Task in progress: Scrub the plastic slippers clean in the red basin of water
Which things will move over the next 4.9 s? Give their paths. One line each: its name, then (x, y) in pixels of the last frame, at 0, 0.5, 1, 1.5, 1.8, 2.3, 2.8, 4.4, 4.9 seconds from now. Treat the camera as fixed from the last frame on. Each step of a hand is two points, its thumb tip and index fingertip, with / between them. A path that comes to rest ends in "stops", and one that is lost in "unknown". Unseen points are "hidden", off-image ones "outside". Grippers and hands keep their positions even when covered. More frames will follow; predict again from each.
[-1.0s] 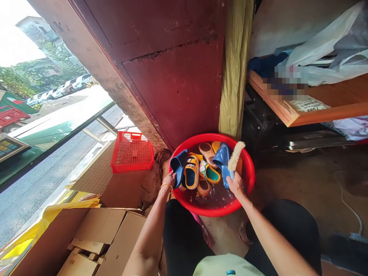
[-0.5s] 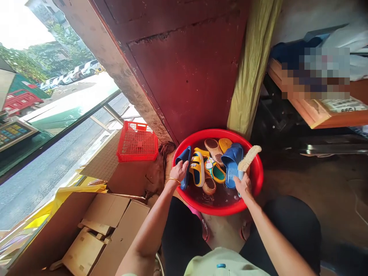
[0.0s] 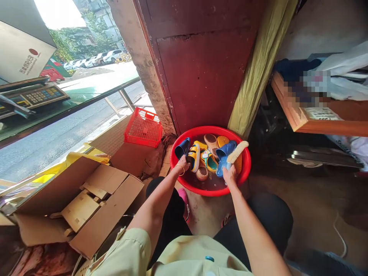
long-handled scrub brush: (235, 156) (226, 161) (222, 156) (218, 155) (226, 160) (220, 158) (212, 150) (215, 156) (238, 146)
blue slide slipper: (225, 156) (208, 157) (211, 159) (212, 161) (214, 162) (204, 159) (204, 153) (207, 156) (206, 146)
right hand: (225, 168)/(230, 164) (215, 170)/(217, 169) (229, 171)/(225, 162) (226, 169)/(222, 160) (232, 172)/(229, 164) (224, 172)/(221, 163) (219, 166)/(217, 158) (223, 168)/(220, 162) (234, 160)/(244, 151)

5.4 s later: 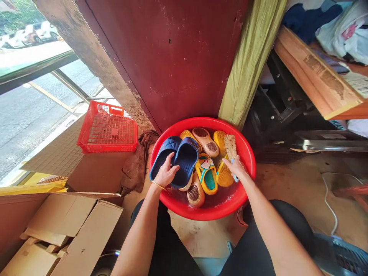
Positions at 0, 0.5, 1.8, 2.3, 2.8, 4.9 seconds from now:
long-handled scrub brush: (232, 153) (228, 153) (250, 136) (222, 150) (202, 159) (197, 174)
blue slide slipper: (186, 163) (190, 167) (192, 154) (195, 167) stops
yellow cartoon slipper with teal insole: (207, 174) (207, 174) (225, 151) (203, 155) (201, 154) (176, 146)
left hand: (178, 166)/(175, 153) (186, 161)/(183, 158) (210, 173)/(209, 160) (209, 170)/(193, 145) (187, 153)/(189, 150) (173, 146)/(185, 144)
right hand: (224, 159)/(237, 155) (224, 166)/(231, 155) (234, 156)/(236, 147) (210, 166)/(211, 165) (215, 172)/(213, 158) (209, 187)/(200, 176)

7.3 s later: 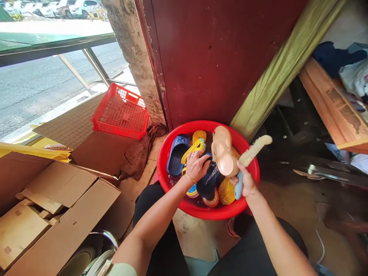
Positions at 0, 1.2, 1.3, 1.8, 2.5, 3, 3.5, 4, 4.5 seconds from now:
long-handled scrub brush: (249, 157) (222, 164) (220, 171) (236, 163) (244, 147) (226, 147) (225, 147) (224, 144) (225, 141)
beige slipper with red decoration: (223, 151) (216, 153) (213, 152) (207, 148) (211, 153) (199, 146) (201, 154) stops
left hand: (209, 163)/(209, 158) (217, 166)/(211, 153) (211, 159)/(208, 150) (203, 156)/(207, 155) (203, 160)/(203, 155) (201, 166)/(201, 151) (200, 172)/(201, 161) stops
right hand: (237, 162)/(236, 169) (220, 166)/(217, 161) (215, 175)/(211, 167) (234, 181)/(234, 166) (238, 163)/(246, 151) (231, 159)/(239, 150) (229, 158)/(235, 150) (230, 155)/(235, 150) (227, 149)/(231, 147)

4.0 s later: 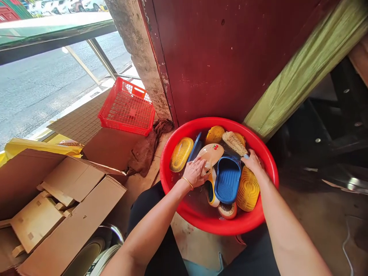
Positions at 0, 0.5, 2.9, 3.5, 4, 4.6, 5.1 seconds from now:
long-handled scrub brush: (236, 145) (237, 141) (238, 155) (225, 188) (224, 184) (234, 177) (220, 160)
beige slipper with red decoration: (208, 158) (208, 159) (224, 157) stops
yellow clog with green dinosaur: (239, 140) (239, 140) (206, 159) (201, 153) (201, 153) (200, 153) (206, 163)
left hand: (209, 177)/(209, 164) (208, 180)/(209, 165) (200, 152)/(213, 158) (193, 150)/(206, 152) unknown
right hand: (242, 158)/(248, 152) (239, 151)/(244, 149) (243, 169)/(242, 158) (233, 195)/(225, 182) (221, 178)/(215, 169) (236, 194)/(231, 175) (230, 178)/(225, 166)

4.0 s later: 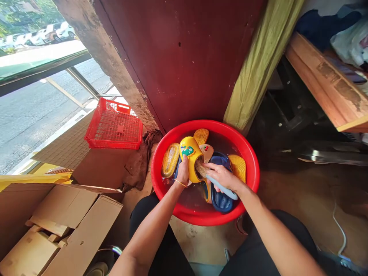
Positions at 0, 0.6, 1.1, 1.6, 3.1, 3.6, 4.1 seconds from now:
long-handled scrub brush: (209, 177) (217, 169) (202, 157) (208, 152) (195, 161) (183, 178) (244, 152)
yellow clog with green dinosaur: (185, 154) (184, 154) (191, 161) (198, 169) hidden hidden (178, 153)
right hand: (205, 173)/(201, 165) (219, 183)/(215, 168) (212, 171)/(208, 161) (221, 167)/(216, 157) (208, 178)/(198, 163) (204, 186)/(194, 174) (240, 168)/(250, 155)

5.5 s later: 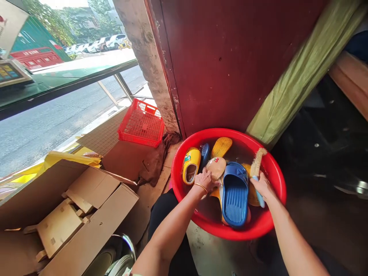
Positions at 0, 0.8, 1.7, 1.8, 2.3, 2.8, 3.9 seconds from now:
long-handled scrub brush: (256, 170) (280, 149) (311, 144) (308, 145) (259, 151) (242, 164) (232, 167)
blue slide slipper: (235, 194) (234, 179) (220, 188) stops
yellow cartoon slipper with teal insole: (252, 186) (257, 170) (241, 176) (248, 184) (238, 173) (219, 180) (207, 172)
left hand: (221, 185)/(211, 176) (229, 189)/(226, 174) unknown
right hand: (252, 179)/(256, 172) (261, 169)/(270, 161) (259, 176)/(273, 161) (259, 174)/(271, 163) (245, 174)/(252, 163) (233, 177)/(234, 167) (234, 186)/(230, 172)

